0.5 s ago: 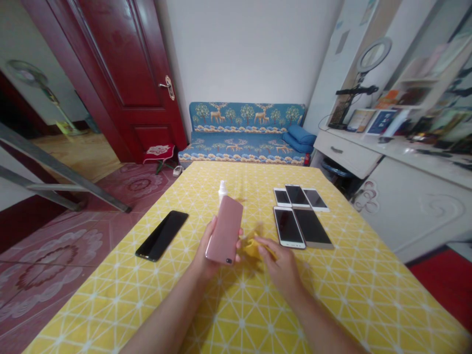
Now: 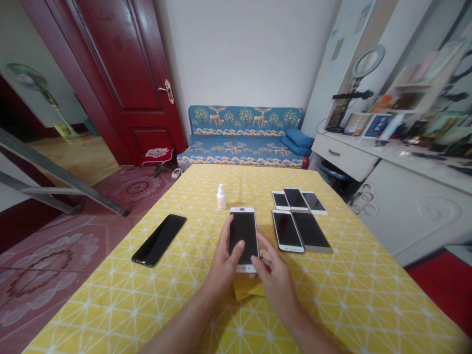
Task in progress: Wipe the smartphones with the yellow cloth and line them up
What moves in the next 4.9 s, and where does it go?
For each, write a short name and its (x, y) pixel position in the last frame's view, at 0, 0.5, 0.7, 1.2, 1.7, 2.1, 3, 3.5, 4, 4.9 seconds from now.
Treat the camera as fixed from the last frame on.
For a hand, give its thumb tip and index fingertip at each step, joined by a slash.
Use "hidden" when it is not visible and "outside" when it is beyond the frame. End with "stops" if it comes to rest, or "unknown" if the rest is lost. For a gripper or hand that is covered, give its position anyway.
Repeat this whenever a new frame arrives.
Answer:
rose-gold smartphone with white front: (243, 239) (345, 230) (343, 236) (332, 231) (332, 233) (331, 229) stops
yellow cloth: (249, 284) (249, 284) (249, 284) (249, 284) (249, 284) (249, 284) (243, 273) (255, 255) (273, 245) (252, 246)
black smartphone: (159, 239) (159, 239) (159, 239) (159, 239) (159, 239) (159, 239) (167, 237) (199, 238) (238, 239) (249, 249)
left hand: (244, 241)/(232, 216) (244, 240)/(233, 220) (244, 241)/(233, 221) (245, 241)/(237, 225) (244, 242)/(237, 227) (245, 243)/(238, 227) (171, 233)/(155, 222) (205, 230)/(201, 228) (227, 230)/(250, 237) (239, 240)/(259, 250)
right hand: (254, 255)/(255, 235) (365, 242)/(363, 234) (365, 248)/(362, 240) (325, 241)/(339, 236) (335, 251)/(336, 235) (338, 247)/(332, 232) (254, 280)/(239, 277) (255, 255)/(253, 262) (279, 238)/(271, 240) (259, 250)/(253, 229)

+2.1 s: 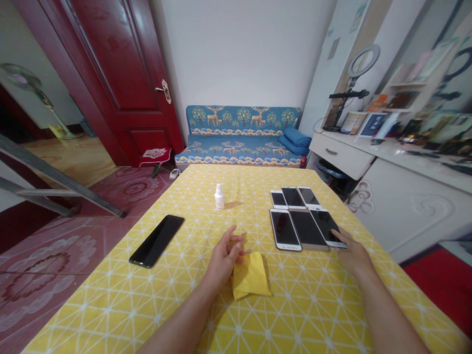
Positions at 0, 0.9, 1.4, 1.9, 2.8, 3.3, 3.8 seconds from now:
yellow cloth: (251, 274) (239, 272) (251, 254) (269, 244) (248, 245) (264, 239) (228, 263)
black smartphone: (157, 240) (165, 238) (196, 238) (235, 238) (245, 248) (253, 277) (242, 237)
left hand: (242, 243)/(235, 227) (168, 233)/(152, 223) (202, 230)/(198, 228) (225, 229)/(248, 237) (236, 240)/(256, 249) (250, 257)/(268, 273) (230, 241)/(246, 238)
right hand: (335, 245)/(329, 230) (251, 279)/(237, 277) (253, 254)/(251, 261) (276, 237)/(268, 239) (256, 249)/(250, 228) (268, 243)/(267, 221) (240, 276)/(225, 256)

